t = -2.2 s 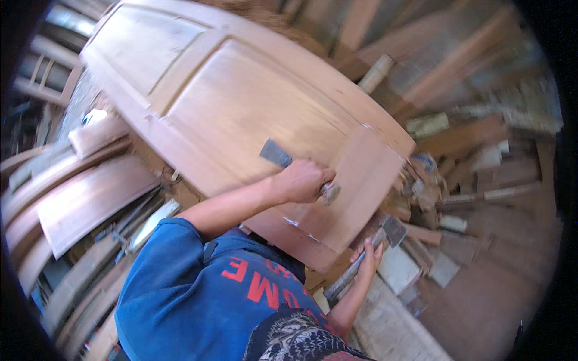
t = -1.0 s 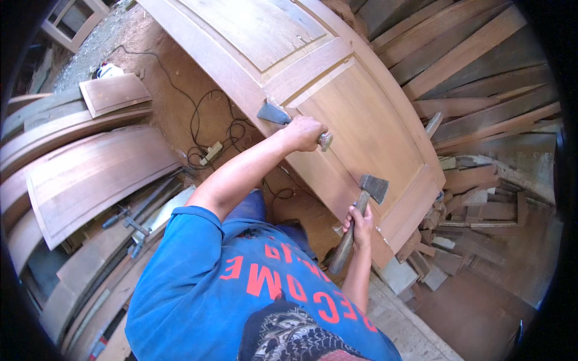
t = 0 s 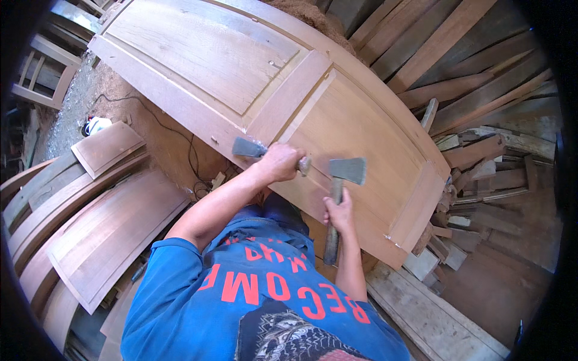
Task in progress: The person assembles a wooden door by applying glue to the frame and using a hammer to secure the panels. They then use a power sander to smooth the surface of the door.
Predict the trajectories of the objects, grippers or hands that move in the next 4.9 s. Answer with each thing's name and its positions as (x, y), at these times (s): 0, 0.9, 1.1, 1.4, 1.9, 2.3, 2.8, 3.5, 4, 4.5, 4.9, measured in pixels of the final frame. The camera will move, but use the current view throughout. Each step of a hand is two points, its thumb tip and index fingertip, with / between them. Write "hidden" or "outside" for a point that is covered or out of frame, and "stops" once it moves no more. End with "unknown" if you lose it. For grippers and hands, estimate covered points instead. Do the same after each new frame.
wide chisel with wooden handle: (271, 156) (350, 78) (349, 77) (323, 61) (188, 116) (133, 203) (113, 166) (112, 55) (109, 31) (112, 32) (119, 32)
hatchet with wooden handle: (337, 199) (381, 180) (412, 172) (350, 126) (315, 98) (156, 90) (121, 82) (148, 35) (151, 27) (130, 16) (123, 23)
left hand: (295, 166)/(299, 161) (359, 95)/(364, 93) (360, 93)/(365, 92) (335, 81)/(339, 79) (209, 126)/(210, 118) (143, 198)/(146, 194) (121, 159)/(120, 155) (122, 42)/(120, 45) (118, 24)/(119, 22) (121, 21)/(123, 19) (126, 22)/(127, 20)
right hand: (326, 196)/(333, 192) (378, 171)/(382, 173) (411, 159)/(416, 162) (343, 119)/(350, 121) (304, 91)/(310, 89) (150, 89)/(155, 86) (117, 81)/(120, 80) (145, 35)/(149, 35) (148, 26)/(152, 27) (130, 14)/(133, 14) (122, 22)/(125, 20)

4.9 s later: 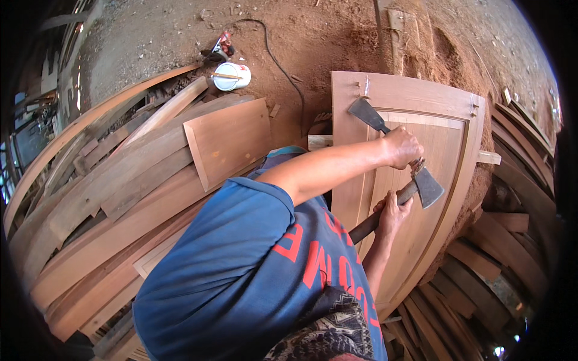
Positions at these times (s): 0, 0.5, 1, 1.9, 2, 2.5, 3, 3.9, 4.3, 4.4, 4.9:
wide chisel with wooden handle: (387, 134) (375, 120) (381, 126) (366, 127) (399, 139) (468, 149) (466, 146) (462, 139) (465, 142) (466, 138) (468, 137)
hatchet with wooden handle: (399, 199) (398, 200) (408, 212) (390, 196) (399, 204) (400, 239) (442, 239) (441, 198) (439, 213) (439, 215) (452, 205)
left hand: (405, 159)/(408, 157) (394, 151)/(396, 149) (404, 154)/(403, 152) (384, 147)/(387, 144) (408, 163)/(413, 160) (462, 167)/(466, 167) (460, 162)/(462, 164) (457, 155)/(458, 155) (459, 160)/(461, 160) (460, 156)/(463, 156) (461, 153)/(465, 154)
right hand: (400, 196)/(404, 200) (390, 192)/(395, 194) (405, 202)/(409, 204) (385, 189)/(390, 186) (395, 197)/(400, 196) (400, 229)/(402, 233) (449, 230)/(446, 234) (448, 190)/(446, 194) (444, 203)/(443, 208) (444, 205)/(443, 210) (459, 193)/(460, 199)

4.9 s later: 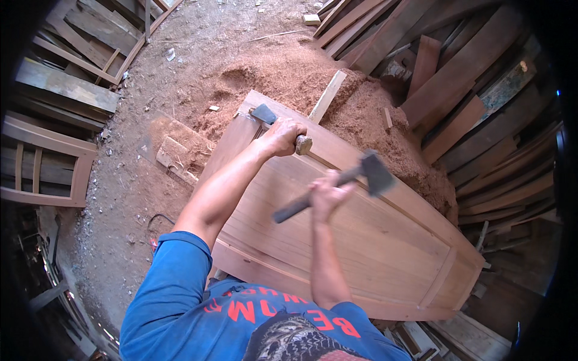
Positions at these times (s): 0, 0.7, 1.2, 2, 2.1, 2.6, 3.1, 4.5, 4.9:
wide chisel with wooden handle: (281, 129) (258, 156) (289, 232) (333, 265) (325, 258) (335, 274) (367, 297) (337, 339) (331, 329)
hatchet with wooden handle: (336, 183) (312, 206) (303, 243) (339, 280) (334, 272) (340, 289) (365, 310) hidden hidden
left hand: (296, 143)/(299, 138) (276, 175)/(274, 169) (280, 239)/(308, 237) (236, 118)/(236, 121) (226, 116)/(228, 120) (238, 109)/(235, 111) (224, 170)/(223, 158) unknown
right hand: (325, 171)/(336, 169) (299, 199)/(307, 198) (298, 234)/(294, 220) (335, 270)/(339, 261) (334, 271)/(337, 263) (339, 279)/(344, 272) (372, 303)/(374, 293) (345, 343)/(342, 339) (342, 328)/(338, 326)

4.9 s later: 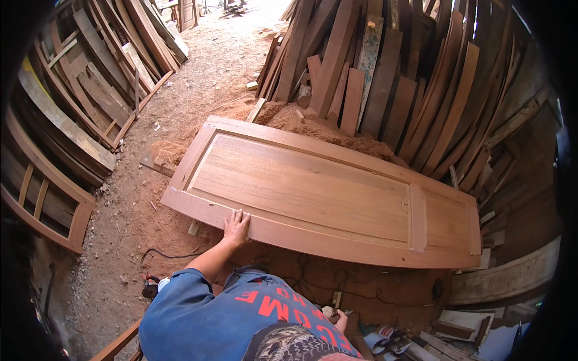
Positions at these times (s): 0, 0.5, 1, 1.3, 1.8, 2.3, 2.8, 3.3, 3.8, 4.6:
wide chisel with wooden handle: (329, 313) (330, 327) (331, 340) (331, 347) (358, 342) (402, 347) (430, 319) (402, 322) (398, 332) (423, 321)
hatchet with wooden handle: hidden hidden (330, 338) (325, 352) (361, 346) (402, 351) (433, 318) (408, 323) (402, 333) (431, 323)
right hand: (340, 309)/(335, 308) (330, 315)/(326, 317) (322, 335)/(318, 336) (329, 343)/(331, 344) (364, 343)/(362, 343) (409, 347)/(407, 345) (430, 315)/(427, 318) (405, 322)/(404, 325) (402, 330)/(404, 333) (422, 308)/(421, 308)

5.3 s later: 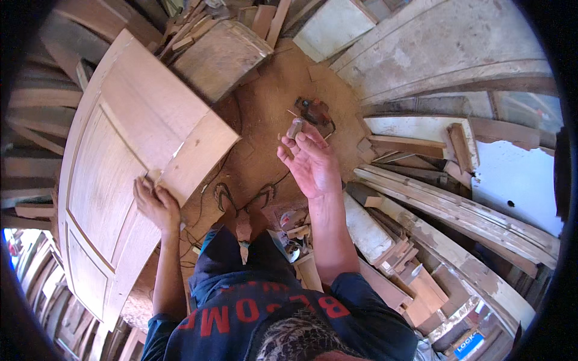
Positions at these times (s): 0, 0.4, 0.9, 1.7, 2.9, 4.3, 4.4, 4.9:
small wood scrap: (294, 128) (220, 152) (201, 137) (199, 143) (220, 113) (234, 106) (232, 110) (227, 108)
left hand: (157, 187)/(137, 178) (138, 188)/(116, 181) (109, 176)/(98, 177) stops
right hand: (302, 136)/(300, 126) (221, 158)/(221, 146) (200, 137)/(201, 129) (199, 147)/(199, 142) (223, 118)/(224, 111) (231, 108)/(236, 105) (229, 108)/(237, 103) (223, 111)/(234, 109)

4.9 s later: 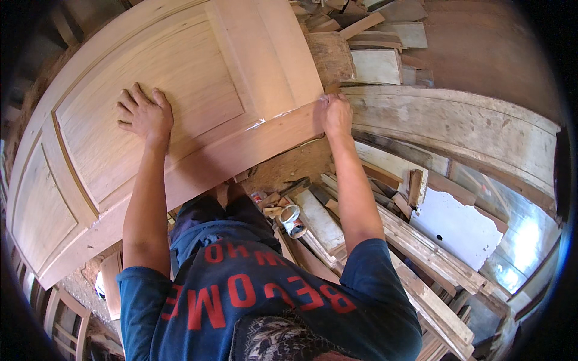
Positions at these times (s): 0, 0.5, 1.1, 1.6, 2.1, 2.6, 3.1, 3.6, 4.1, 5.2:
right hand: (321, 99)/(324, 101) (251, 127)/(250, 127) (248, 8)/(248, 8) (238, 85)/(234, 82) (210, 180)/(206, 181) (220, 216)/(228, 209) (223, 252)/(208, 242) (233, 269)/(218, 270) (221, 263)/(198, 248) (309, 190)/(308, 191)

